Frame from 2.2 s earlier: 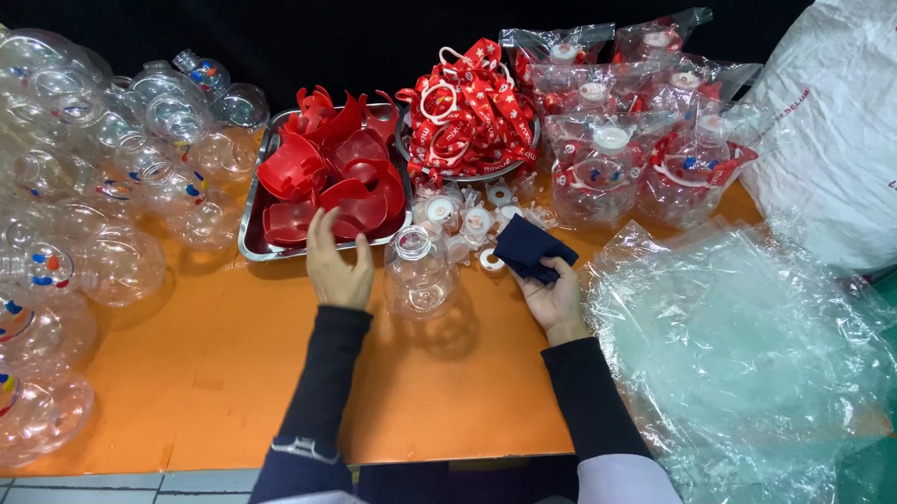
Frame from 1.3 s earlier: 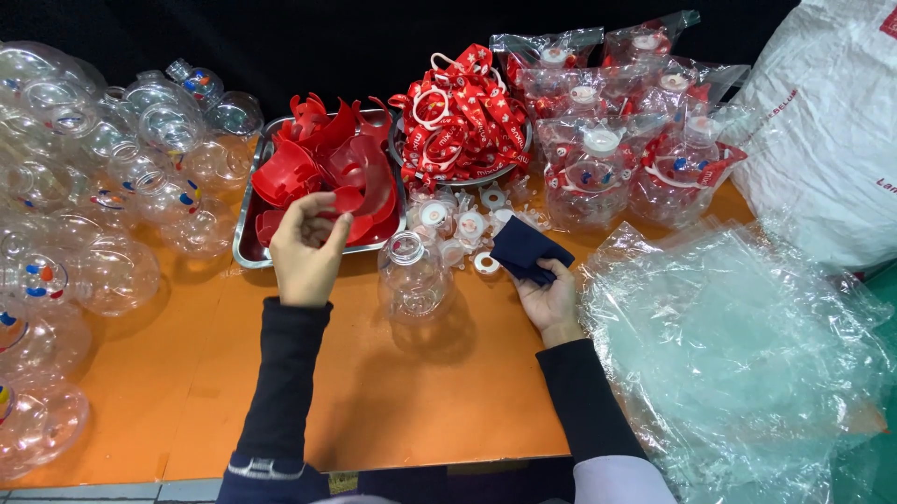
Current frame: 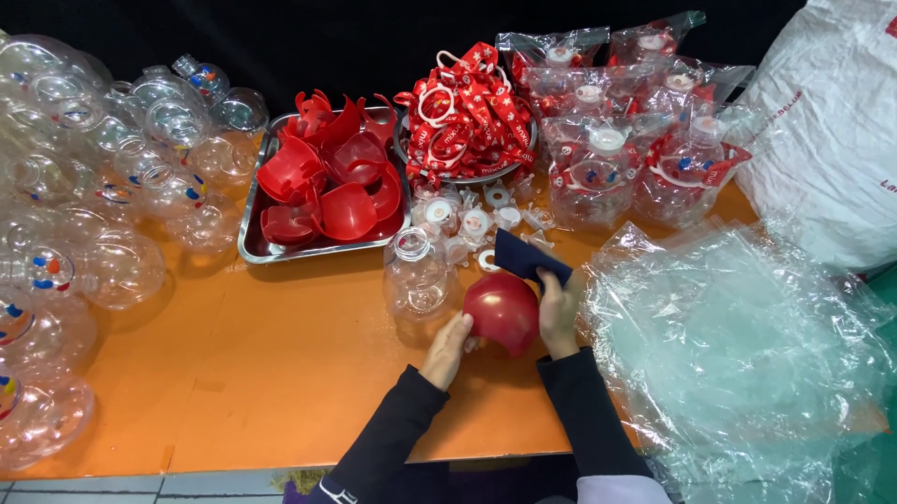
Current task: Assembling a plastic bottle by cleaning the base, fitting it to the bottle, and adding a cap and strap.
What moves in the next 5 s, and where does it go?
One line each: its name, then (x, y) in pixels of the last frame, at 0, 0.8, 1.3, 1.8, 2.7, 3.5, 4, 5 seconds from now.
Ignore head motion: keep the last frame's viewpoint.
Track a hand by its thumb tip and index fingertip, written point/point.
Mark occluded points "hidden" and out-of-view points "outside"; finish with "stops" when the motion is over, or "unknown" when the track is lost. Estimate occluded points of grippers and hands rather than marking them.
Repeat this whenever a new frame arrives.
red plastic bottle base: (500, 311) (494, 319) (494, 329) (493, 322) (496, 329) (491, 327) (492, 322) (498, 318)
navy blue cloth: (530, 258) (519, 308) (502, 314) (511, 311) (494, 320) (502, 321) (512, 317) (481, 337)
left hand: (465, 316)/(483, 331) (497, 348)/(503, 350) (491, 351)/(489, 364) (491, 350)/(494, 354) (492, 348)/(490, 357) (492, 351)/(492, 360) (494, 352)/(497, 358) (489, 350)/(489, 360)
right hand: (536, 263)/(541, 261) (512, 322)/(511, 289) (497, 334)/(484, 301) (509, 327)/(497, 294) (485, 343)/(477, 311) (491, 341)/(484, 307) (503, 335)/(497, 300) (465, 366)/(451, 337)

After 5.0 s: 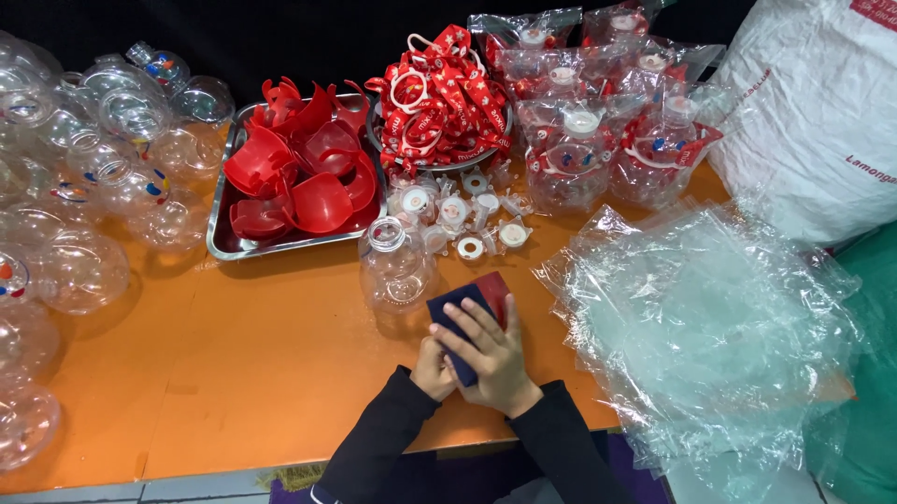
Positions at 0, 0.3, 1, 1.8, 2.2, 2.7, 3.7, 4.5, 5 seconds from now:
red plastic bottle base: (479, 305) (488, 306) (459, 308) (461, 303) (462, 314) (463, 312) (472, 322) (463, 293) (452, 291)
navy blue cloth: (461, 325) (474, 306) (495, 299) (466, 329) (500, 312) (504, 302) (486, 300) (442, 328) (456, 316)
left hand: (471, 338)/(471, 347) (477, 348)/(482, 349) (438, 319)/(454, 312) (419, 302)/(448, 298) (422, 303)/(449, 290) (430, 302)/(452, 308) (456, 327)/(465, 344) (378, 320)/(455, 298) (413, 300)/(448, 300)
right hand: (446, 355)/(430, 327) (473, 326)/(457, 300) (495, 314)/(486, 279) (456, 361)/(440, 340) (498, 334)/(495, 297) (510, 321)/(502, 288) (490, 319)/(471, 289) (431, 363)/(414, 337) (440, 352)/(429, 322)

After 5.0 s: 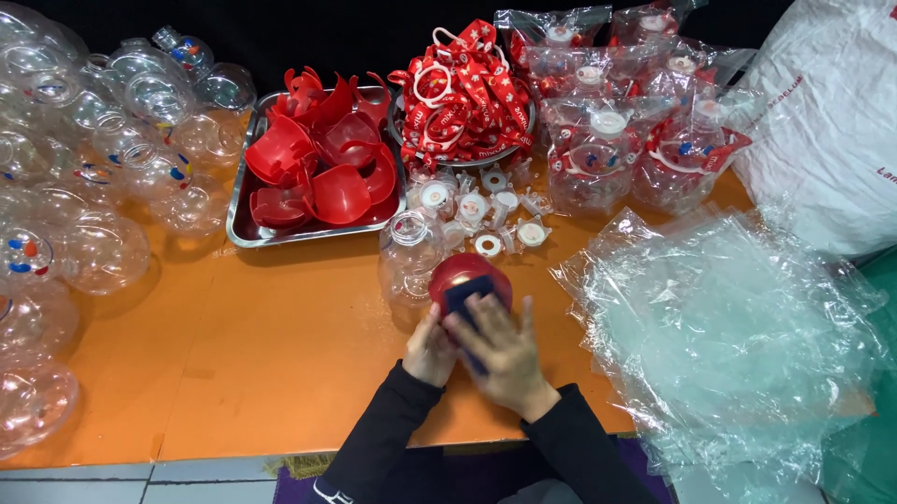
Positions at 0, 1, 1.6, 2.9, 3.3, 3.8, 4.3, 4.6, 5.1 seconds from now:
red plastic bottle base: (469, 288) (480, 298) (486, 309) (481, 317) (471, 299) (462, 291) (465, 288) (471, 303) (471, 310)
navy blue cloth: (472, 314) (525, 294) (524, 295) (510, 310) (514, 294) (502, 327) (564, 347) (503, 308) (496, 307)
left hand: (431, 296)/(465, 298) (445, 291)/(463, 312) (455, 318)/(478, 330) (459, 323)/(477, 335) (440, 303)/(460, 283) (426, 301)/(441, 287) (427, 300)/(434, 287) (455, 308)/(447, 319) (449, 307)/(462, 306)
right hand: (455, 349)/(446, 319) (528, 307)/(518, 275) (526, 312)/(518, 280) (497, 338)/(493, 302) (506, 322)/(505, 284) (495, 362)/(484, 332) (590, 364)/(575, 333) (493, 339)/(493, 301) (483, 335)/(481, 296)

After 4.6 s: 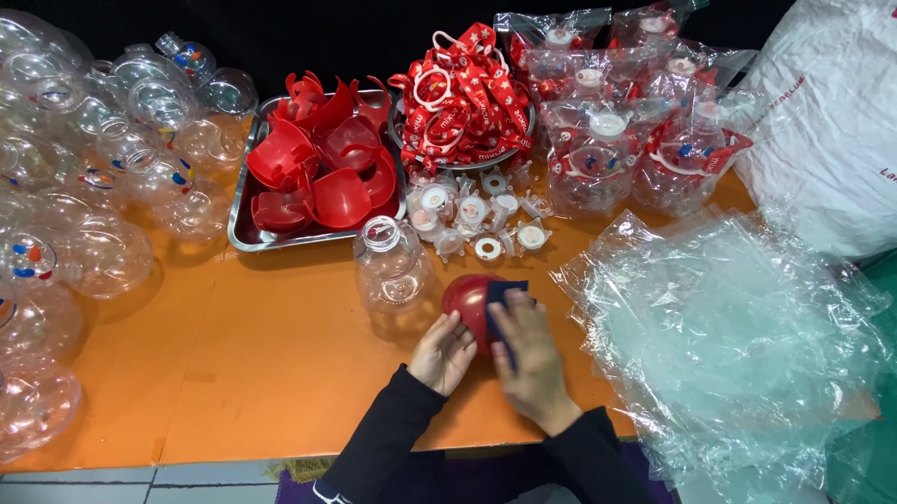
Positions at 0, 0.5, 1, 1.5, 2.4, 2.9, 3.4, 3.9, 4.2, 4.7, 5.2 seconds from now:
red plastic bottle base: (474, 308) (474, 315) (473, 314) (471, 299) (488, 302) (469, 292) (466, 301) (461, 290) (496, 308) (482, 307) (502, 327)
navy blue cloth: (506, 314) (499, 312) (497, 316) (501, 351) (473, 327) (539, 299) (495, 307) (517, 339) (523, 322) (515, 324) (547, 313)
left hand: (458, 313)/(449, 324) (452, 312)/(465, 311) (448, 311)/(454, 315) (430, 308)/(453, 298) (447, 312)/(477, 306) (436, 305)/(452, 300) (458, 324)/(476, 314) (451, 316)/(466, 310) (502, 351)/(510, 324) (495, 346)/(505, 322) (465, 357)/(466, 336)
right hand: (496, 345)/(496, 307) (485, 341)/(484, 302) (484, 350)/(481, 313) (502, 381)/(484, 353) (463, 357)/(454, 323) (559, 302)/(548, 274) (477, 342)/(473, 305) (551, 359)/(537, 324) (526, 331)/(522, 294) (490, 349)/(519, 299) (542, 315)/(544, 294)

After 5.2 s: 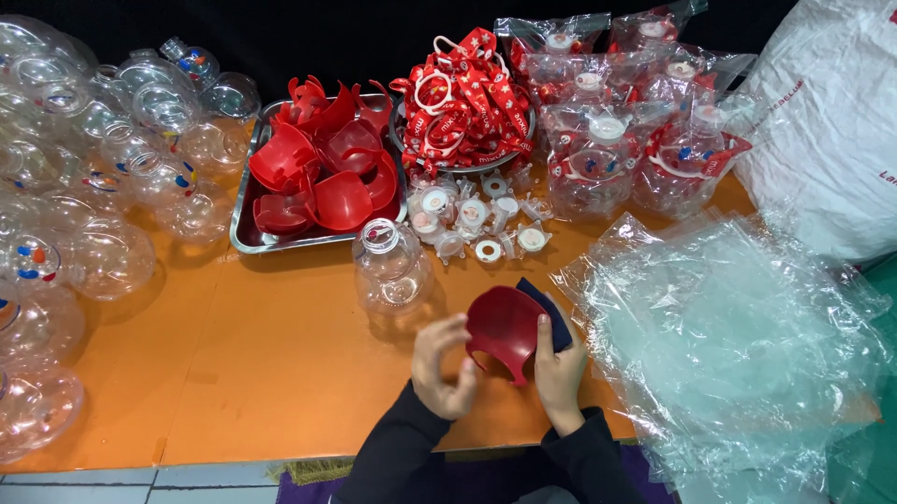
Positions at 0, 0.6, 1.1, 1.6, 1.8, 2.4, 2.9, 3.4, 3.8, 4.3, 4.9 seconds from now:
red plastic bottle base: (503, 329) (497, 317) (481, 322) (472, 332) (466, 333) (474, 328) (482, 330) (481, 326) (464, 330) stops
navy blue cloth: (548, 315) (541, 322) (562, 317) (475, 368) (471, 358) (470, 350) (462, 350) (460, 342) (491, 330) (482, 336) (483, 335)
left hand: (466, 359)/(467, 338) (517, 373)/(458, 294) (477, 344)/(443, 285) (461, 338)/(459, 298) (454, 325)/(455, 299) (427, 306)/(478, 316) (432, 305)/(480, 327) (431, 304)/(469, 328) (430, 305)/(480, 298) stops
right hand: (543, 317)/(546, 296) (537, 319)/(533, 297) (592, 322)/(571, 311) (458, 397)/(444, 362) (459, 399)/(448, 351) (453, 396)/(449, 355) (453, 393)/(448, 346) (465, 388)/(446, 338) (479, 376)/(473, 325) (478, 371)/(463, 337) (481, 365)/(470, 334)

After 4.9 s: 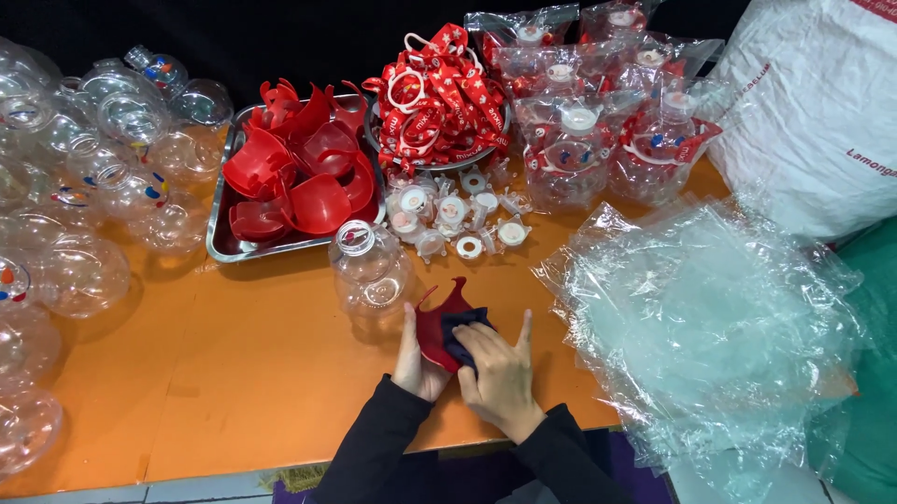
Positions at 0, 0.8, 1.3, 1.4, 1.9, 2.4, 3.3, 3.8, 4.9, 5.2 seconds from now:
navy blue cloth: (467, 333) (442, 344) (443, 333) (441, 347) (440, 335) (451, 340) (444, 349) (442, 355) (436, 351) (474, 325)
left hand: (406, 303)/(458, 294) (403, 304)/(452, 305) (403, 303)/(449, 309) (403, 303)/(451, 300) (403, 303)/(449, 335) (403, 306)/(461, 313) (400, 305)/(457, 312) (405, 305)/(454, 309) (399, 305)/(441, 329) (405, 306)/(446, 291)
right hand: (465, 364)/(454, 333) (448, 382)/(427, 343) (448, 365)/(428, 333) (449, 376)/(428, 347) (439, 371)/(423, 333) (437, 376)/(430, 336) (448, 382)/(427, 356) (446, 397)/(425, 355) (443, 391)/(419, 352) (457, 366)/(451, 331)

